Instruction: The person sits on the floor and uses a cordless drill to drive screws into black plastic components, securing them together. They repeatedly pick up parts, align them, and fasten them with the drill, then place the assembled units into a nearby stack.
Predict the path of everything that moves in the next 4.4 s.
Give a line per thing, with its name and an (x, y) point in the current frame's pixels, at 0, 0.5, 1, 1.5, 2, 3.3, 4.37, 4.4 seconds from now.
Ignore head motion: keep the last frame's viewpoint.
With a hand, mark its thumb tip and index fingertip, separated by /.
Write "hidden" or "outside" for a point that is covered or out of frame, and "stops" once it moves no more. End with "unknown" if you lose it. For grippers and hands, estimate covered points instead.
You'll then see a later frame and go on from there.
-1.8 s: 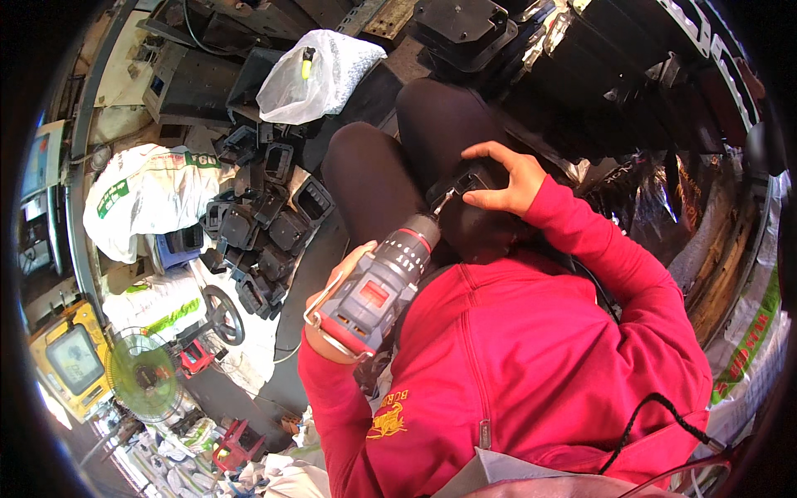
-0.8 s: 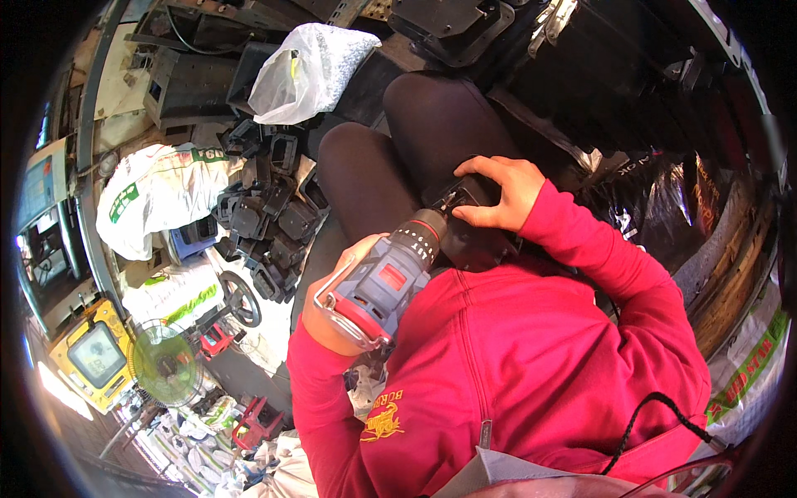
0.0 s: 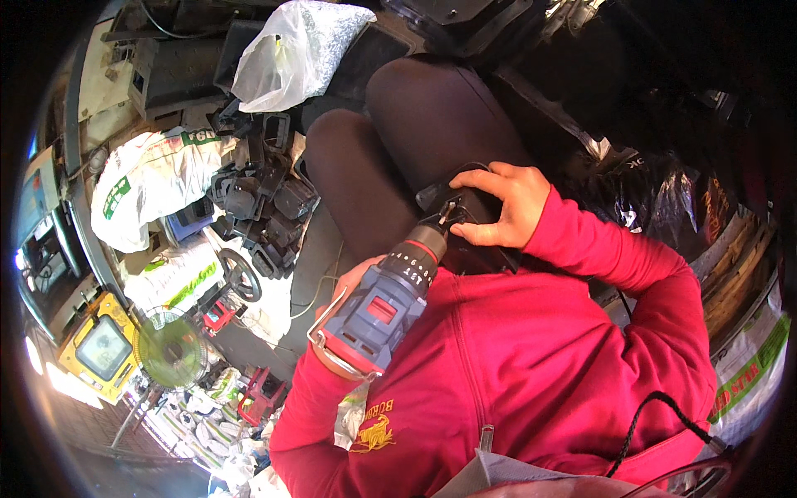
grey and red cordless drill: (386, 303) (413, 272) (390, 318) (402, 314) (405, 311) (397, 293) (408, 307) (411, 308)
black plastic housing: (467, 222) (483, 222) (434, 236) (447, 232) (460, 213) (461, 211) (462, 217) (461, 218)
left hand: (392, 298)/(389, 256) (425, 330)/(407, 245) (396, 335)/(365, 300) (405, 336)/(376, 288) (409, 334)/(379, 278) (411, 321)/(388, 254) stops
right hand: (465, 230)/(461, 182) (474, 212)/(467, 172) (448, 247)/(427, 197) (461, 249)/(463, 175) (470, 229)/(481, 161) (476, 231)/(482, 160) (472, 238)/(485, 165) (472, 239)/(485, 165)

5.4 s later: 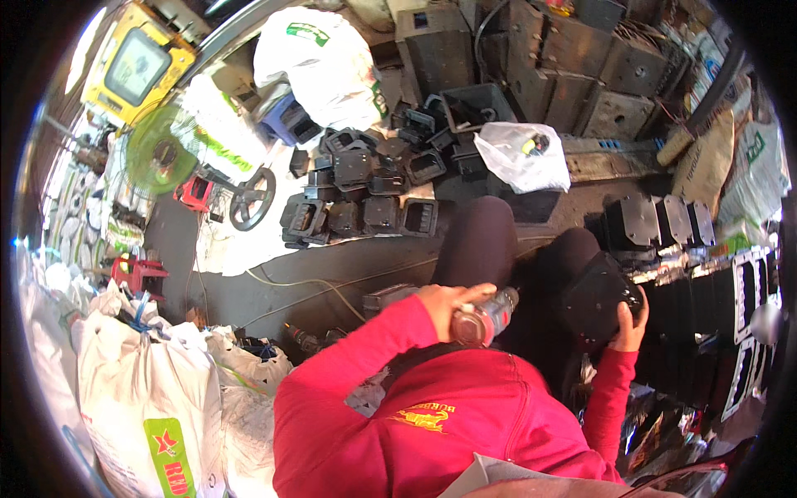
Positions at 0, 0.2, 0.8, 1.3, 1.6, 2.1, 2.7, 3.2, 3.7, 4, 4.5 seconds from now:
grey and red cordless drill: (479, 320) (460, 328) (460, 317) stops
black plastic housing: (599, 300) (572, 275) (385, 174) hidden hidden hidden hidden hidden hidden hidden hidden
black plastic housing: (729, 299) (729, 299) (729, 299) (729, 299) (729, 299) (727, 294) (698, 286) (553, 316) stops
left hand: (464, 340)/(495, 288) (460, 342)/(489, 306) (387, 187)/(386, 189) (376, 127)/(366, 128) (485, 215)/(496, 193) (492, 218)/(501, 201) (498, 172)/(498, 162) (523, 168)/(523, 163) (519, 170)/(516, 168) (532, 147)/(524, 145) (580, 280)/(583, 279)
right hand: (619, 305)/(634, 286) (614, 276)/(613, 255) (543, 247)/(543, 231) (569, 266)/(570, 256) (603, 267)/(611, 252) (720, 291)/(737, 276) (724, 321)/(727, 301) (585, 318)/(578, 311) (577, 318)/(585, 302) stops

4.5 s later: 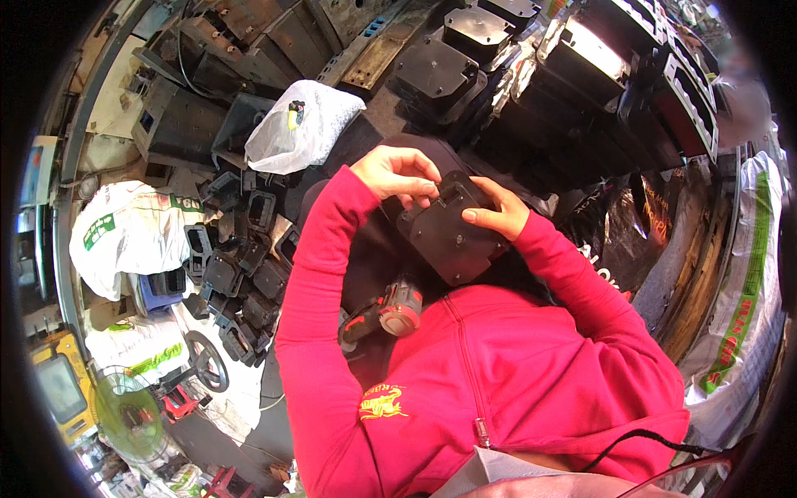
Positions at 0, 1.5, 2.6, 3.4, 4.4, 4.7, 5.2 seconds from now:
black plastic housing: (453, 230) (454, 235) (453, 253) (463, 249) (456, 259) stops
left hand: (430, 188)/(435, 180) (441, 201)/(437, 197) (441, 219)/(437, 214) (365, 285)/(364, 252) (402, 339)/(368, 270) (412, 337)/(376, 264) (400, 323)/(385, 260)
right hand: (464, 216)/(460, 185) (459, 228)/(463, 186) (450, 253)/(445, 207) (473, 251)/(466, 215) (459, 256)/(453, 227) stops

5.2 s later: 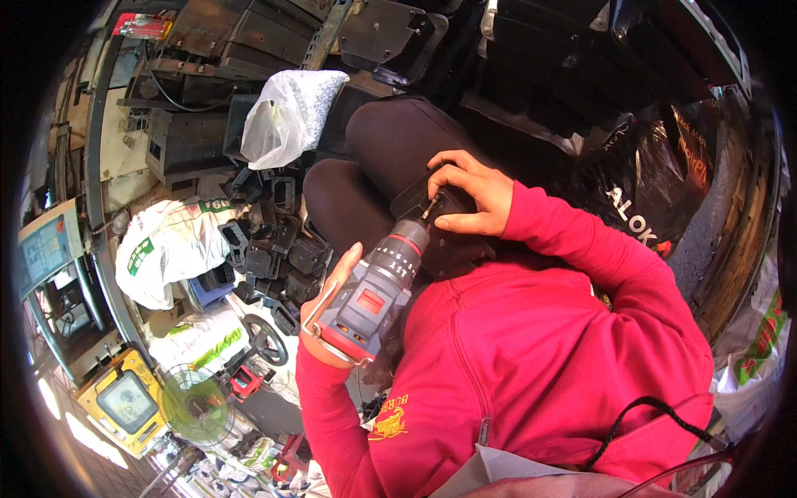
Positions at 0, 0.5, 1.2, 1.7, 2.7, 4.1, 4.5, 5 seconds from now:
grey and red cordless drill: (372, 294) (375, 292) (377, 286) (381, 283) (330, 261) (250, 276) (250, 177) (273, 153)
black plastic housing: (443, 229) (443, 229) (444, 231) (443, 229) (436, 229) (416, 236) stops
left hand: (385, 305)/(358, 248) (385, 309)/(356, 247) (383, 308)/(372, 235) (392, 325)/(376, 241) (362, 289)/(336, 250) (278, 278)/(267, 262) (273, 177)/(264, 176) (294, 156)/(287, 161)
right hand: (444, 228)/(435, 195) (443, 228)/(433, 196) (443, 230)/(431, 193) (443, 236)/(427, 197) (429, 220)/(418, 186) (304, 158)/(294, 155) (401, 135)/(392, 131) (414, 123)/(405, 122)

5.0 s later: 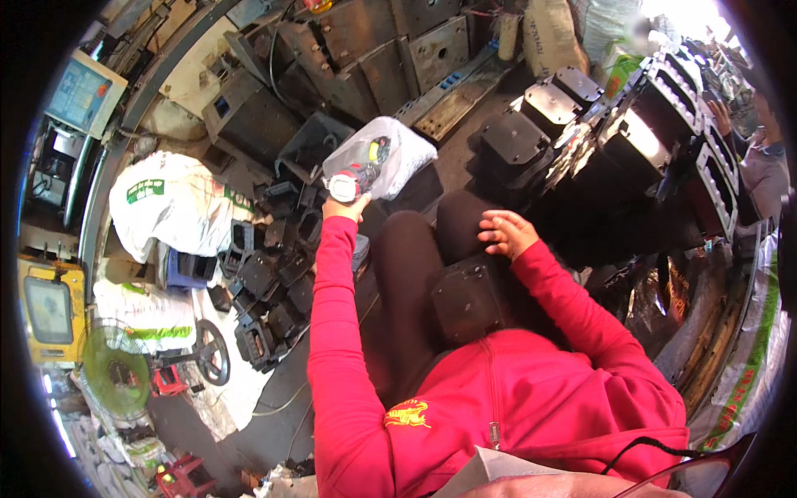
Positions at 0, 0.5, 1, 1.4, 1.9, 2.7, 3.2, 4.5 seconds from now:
grey and red cordless drill: (354, 182) (331, 277) (364, 314) (378, 327) (386, 324) (390, 333) (387, 343) (385, 354)
small silver screw: hidden (416, 210) (451, 251) (469, 266) (478, 271) (477, 283) (474, 288) (463, 289)
left hand: (368, 196)/(356, 197) (354, 297)/(347, 280) (383, 344)/(367, 316) (389, 352)/(377, 322) (400, 356)/(385, 314) (411, 364)/(392, 311) (410, 371)/(393, 316) (406, 373)/(394, 320)
right hand: (496, 218)/(486, 214) (441, 207)/(421, 196) (468, 241)/(454, 238) (482, 249)/(469, 252) (488, 258)/(475, 261) (484, 269)/(467, 278) (477, 273)/(465, 284) (489, 261)/(488, 264)

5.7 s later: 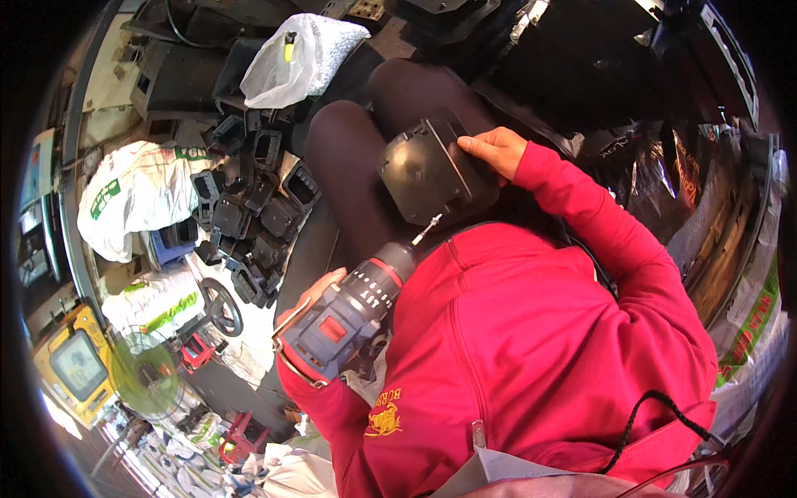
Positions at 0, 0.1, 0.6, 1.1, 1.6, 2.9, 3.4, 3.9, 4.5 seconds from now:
grey and red cordless drill: (346, 317) (357, 309) (381, 286) (392, 282) (412, 283) (367, 277) (376, 260) (355, 266) (360, 251)
black plastic housing: (436, 169) (431, 167) (432, 166) (432, 167) (431, 168) (448, 196) (448, 196) (448, 196) hidden
small silver screw: (436, 220) (442, 217) (448, 209) hidden hidden hidden hidden hidden hidden
left hand: (365, 333)/(333, 268) (365, 319)/(340, 263) (387, 306)/(378, 263) (396, 299)/(387, 245) (423, 296)/(403, 251) (396, 289)/(353, 233) (404, 287)/(367, 220) (388, 278)/(350, 226) (394, 274)/(354, 216)
right hand: (457, 139)/(453, 158) (456, 137)/(456, 156) (458, 138)/(459, 157) (460, 142)/(462, 159) (458, 142)/(463, 165) (488, 69)/(433, 107) (464, 102)/(414, 130) (449, 142)/(429, 142) (440, 131)/(422, 125)

